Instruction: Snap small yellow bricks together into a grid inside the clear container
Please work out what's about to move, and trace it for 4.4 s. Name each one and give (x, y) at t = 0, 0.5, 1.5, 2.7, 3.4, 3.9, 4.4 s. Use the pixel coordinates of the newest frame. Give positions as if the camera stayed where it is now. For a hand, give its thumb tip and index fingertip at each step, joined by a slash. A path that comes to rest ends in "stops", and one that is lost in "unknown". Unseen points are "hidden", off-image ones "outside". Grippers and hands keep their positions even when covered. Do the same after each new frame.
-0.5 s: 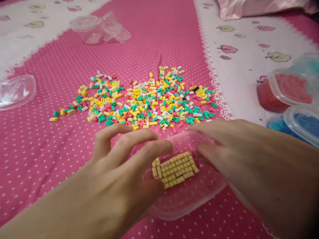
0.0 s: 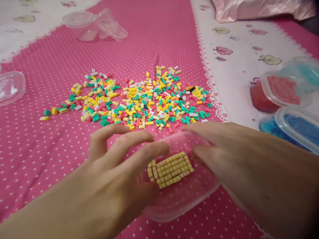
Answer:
right hand: (188, 169)/(186, 153) (196, 167)/(192, 166) (198, 160)/(192, 165) (187, 155)/(191, 161) (191, 162)/(183, 159) (204, 161)/(180, 151) (210, 110)/(196, 115)

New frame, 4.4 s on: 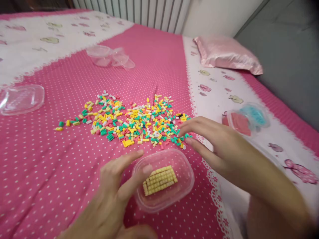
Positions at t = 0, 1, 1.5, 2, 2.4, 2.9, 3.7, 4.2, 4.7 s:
left hand: (152, 221)/(145, 163) (151, 202)/(147, 196) (150, 191)/(147, 197) (150, 193)/(149, 194) (148, 191)/(148, 193) (148, 191)/(149, 191) (145, 185)/(147, 186) (148, 185)/(149, 185) (149, 183)/(149, 187)
right hand: (189, 137)/(181, 139) (186, 163)/(176, 169) (176, 167)/(175, 172) (177, 166)/(172, 170) (182, 170)/(173, 176) (178, 169)/(178, 178) (178, 167)/(174, 176) (177, 167)/(174, 174) (177, 167)/(177, 177)

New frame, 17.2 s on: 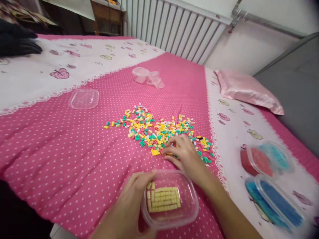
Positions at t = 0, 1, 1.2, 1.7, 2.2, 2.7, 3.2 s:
grid of small yellow bricks: (163, 199) (163, 199) (170, 196) stops
left hand: (147, 214)/(158, 176) (148, 219)/(156, 191) (148, 219)/(164, 200) (146, 210)/(156, 196) (150, 209)/(157, 195) (149, 206)/(158, 194) (149, 212)/(158, 194)
right hand: (166, 154)/(165, 154) (169, 187)/(169, 198) (167, 184)/(167, 196) (165, 183)/(166, 197) (166, 185)/(163, 196) (166, 181)/(161, 192) (168, 185)/(164, 198)

